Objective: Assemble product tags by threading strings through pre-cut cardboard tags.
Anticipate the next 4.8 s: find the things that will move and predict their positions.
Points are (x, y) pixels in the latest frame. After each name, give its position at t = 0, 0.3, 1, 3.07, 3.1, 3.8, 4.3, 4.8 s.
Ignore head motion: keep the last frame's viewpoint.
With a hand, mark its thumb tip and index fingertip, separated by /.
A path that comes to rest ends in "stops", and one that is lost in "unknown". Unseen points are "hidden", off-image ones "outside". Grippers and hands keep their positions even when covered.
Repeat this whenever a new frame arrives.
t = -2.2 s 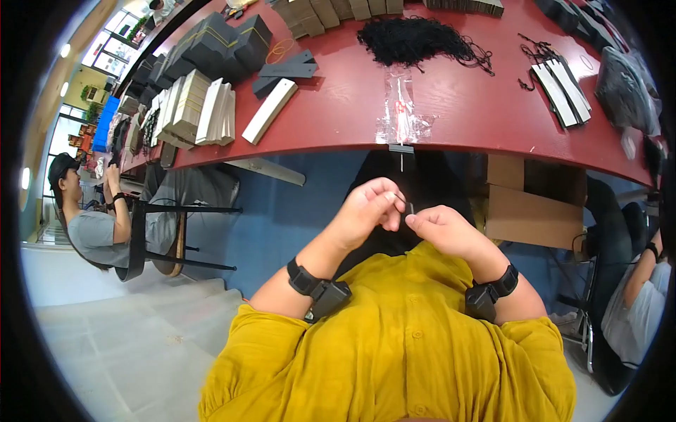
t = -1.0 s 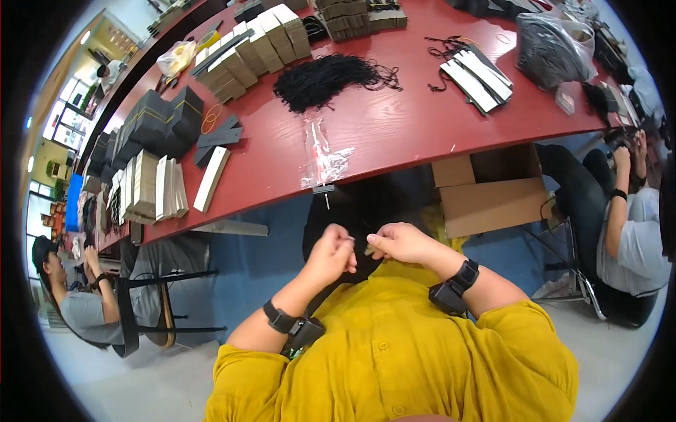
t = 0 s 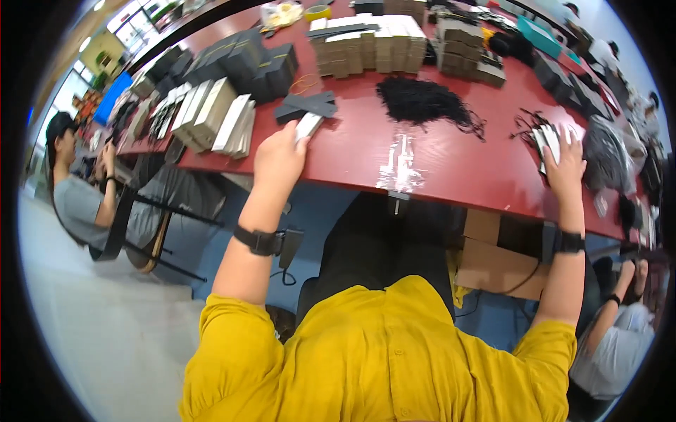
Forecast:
white and tan cardboard tag: (299, 135) (305, 136) (387, 231) (394, 204) stops
black string loop: hidden hidden hidden (394, 254) (392, 255) (398, 255) (392, 238) (389, 217)
left hand: (306, 139)/(294, 124) (305, 145)/(292, 124) (385, 232)/(387, 224) (398, 265)/(398, 267) (400, 269)/(401, 269) (387, 274)/(387, 282) (385, 264)/(386, 270) (370, 232)/(375, 218)
right hand: (545, 150)/(559, 126) (473, 205)/(469, 196) (396, 226)/(401, 226) (406, 241)/(387, 261) (403, 239)/(384, 256) (410, 225)/(401, 240) (386, 221)/(382, 235) (396, 219)/(402, 212)

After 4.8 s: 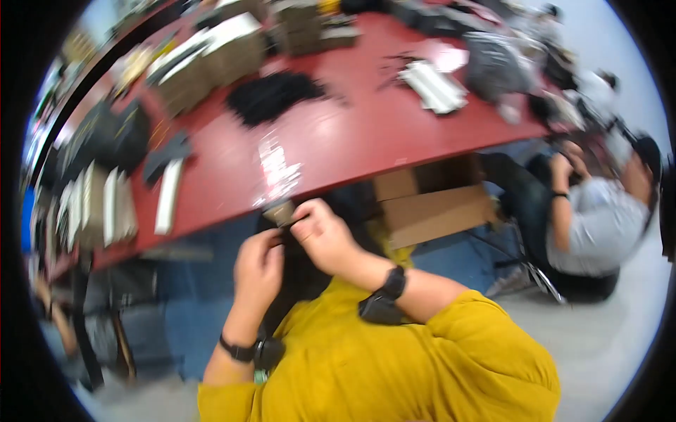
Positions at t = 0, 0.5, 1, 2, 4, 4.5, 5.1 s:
white and tan cardboard tag: (280, 214) (284, 218) (290, 220) (296, 235) (319, 266) (405, 139) (423, 90)
white and tan cardboard tag: (169, 195) (169, 195) (169, 195) (169, 195) (169, 195) (169, 195) (233, 228)
black string loop: (288, 225) hidden hidden (294, 237) (312, 263) (361, 144) hidden
left hand: (278, 248)/(276, 232) (284, 247)/(265, 209) (277, 244)/(264, 214) (287, 236)/(286, 233) (309, 273)/(304, 271) (214, 211)/(200, 198) (237, 237)/(233, 223)
right hand: (295, 225)/(299, 214) (295, 235)/(293, 198) (297, 237)/(294, 201) (297, 242)/(306, 253) (308, 270)/(312, 277) (406, 149)/(419, 143) (325, 242)/(319, 230)

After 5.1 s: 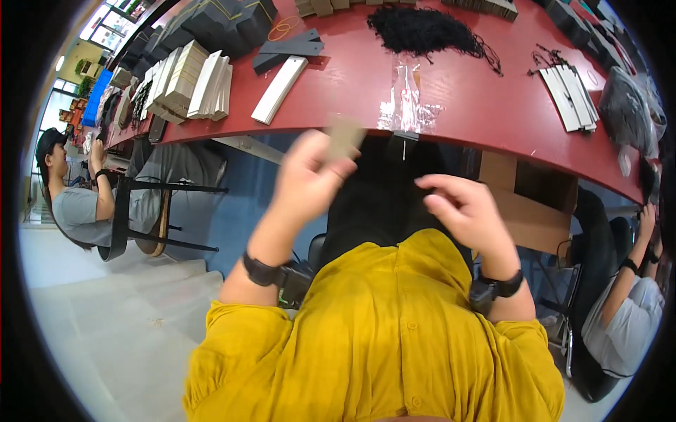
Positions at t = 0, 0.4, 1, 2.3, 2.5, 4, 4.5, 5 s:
white and tan cardboard tag: (342, 145) (404, 175) (406, 152) (406, 152) (406, 152) (406, 152) (404, 156) (402, 160)
black string loop: hidden hidden (445, 53) (469, 72) (468, 141) (409, 161) (408, 165) (406, 169)
left hand: (345, 155)/(344, 140) (401, 172)/(411, 171) (374, 172)/(376, 162) (448, 135)/(445, 80) (436, 153)/(447, 132) (387, 176)/(386, 141) (391, 182)/(392, 140) (392, 185)/(394, 143)
right hand: (434, 199)/(431, 184) (411, 172)/(413, 169) (448, 60)/(456, 62) (490, 36)/(490, 56) (504, 93)/(503, 115) (408, 163)/(407, 167) (407, 180)/(417, 147) (404, 184)/(419, 144)

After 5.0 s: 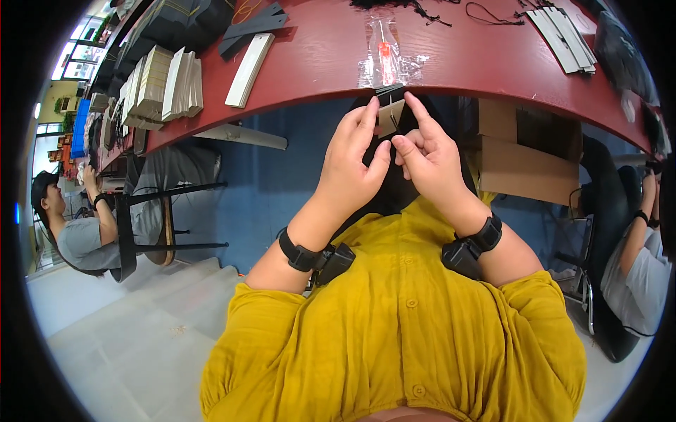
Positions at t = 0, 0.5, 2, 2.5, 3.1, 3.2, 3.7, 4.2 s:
white and tan cardboard tag: (390, 117) (404, 135) hidden (402, 173) (535, 67) (580, 46) (573, 44) (571, 40)
white and tan cardboard tag: (249, 70) (249, 70) (249, 70) (249, 70) (249, 70) (249, 70) (255, 53) (268, 67)
black string loop: (396, 126) (404, 143) hidden (395, 165) hidden hidden hidden hidden
left hand: (384, 146)/(378, 99) (387, 139)/(394, 130) (407, 190)/(410, 180) (386, 152)/(394, 161) (348, 94)/(350, 76) (299, 74)/(285, 51) (258, 71)/(243, 55) (266, 96)/(252, 73)
right hand: (397, 142)/(406, 97) (398, 150)/(406, 159) (402, 187)/(401, 188) (414, 154)/(399, 188) (543, 90)/(551, 85) (570, 54)/(579, 54) unknown

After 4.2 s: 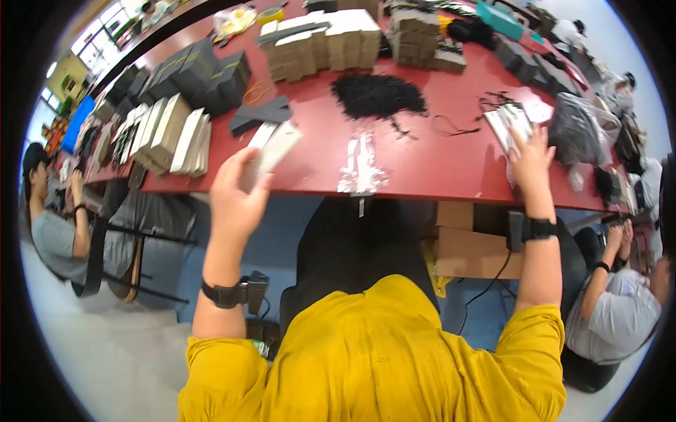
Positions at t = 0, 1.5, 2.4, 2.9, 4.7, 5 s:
white and tan cardboard tag: (271, 154) (359, 211) (358, 203) stops
black string loop: (401, 129) (399, 124) (406, 70) (422, 61) (359, 222) (357, 218)
left hand: (264, 177)/(257, 155) (358, 220)/(360, 215) (336, 208)/(350, 203) (381, 111)/(411, 125) (350, 217)/(347, 189) (351, 221)/(348, 190)
right hand: (508, 148)/(509, 131) (403, 145)/(413, 134) (408, 66)/(404, 62) (429, 51)/(416, 44) (367, 224)/(363, 226) (365, 216)/(361, 220)

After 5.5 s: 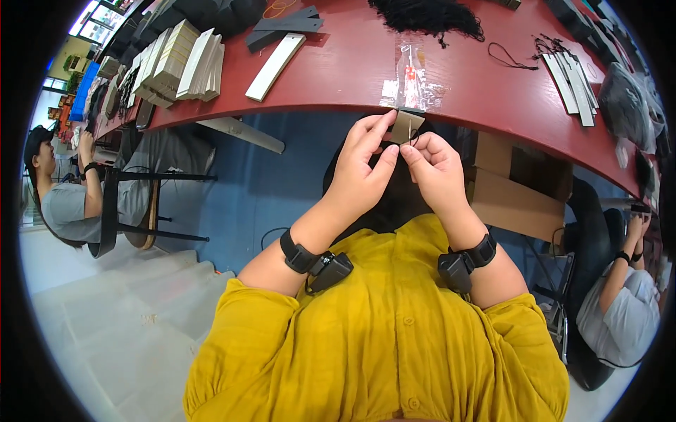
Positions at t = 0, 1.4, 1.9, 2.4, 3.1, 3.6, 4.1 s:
white and tan cardboard tag: (405, 127) (408, 135) (409, 139) (415, 154) (404, 162) (422, 188) (436, 210)
black string loop: (411, 140) (412, 151) (411, 155) (416, 160) (411, 176) (408, 185) (405, 195)
left hand: (392, 151)/(394, 114) (395, 136)/(389, 122) (399, 145)/(399, 134) (410, 152)/(407, 150) (392, 166)/(404, 161) (406, 211)/(408, 201) (377, 167)/(374, 169)
right hand: (403, 147)/(407, 154) (410, 159)/(423, 139) (410, 165)/(412, 171) (415, 161)/(418, 176) (414, 180)/(423, 186) (394, 211)/(396, 206) (422, 220)/(446, 213)

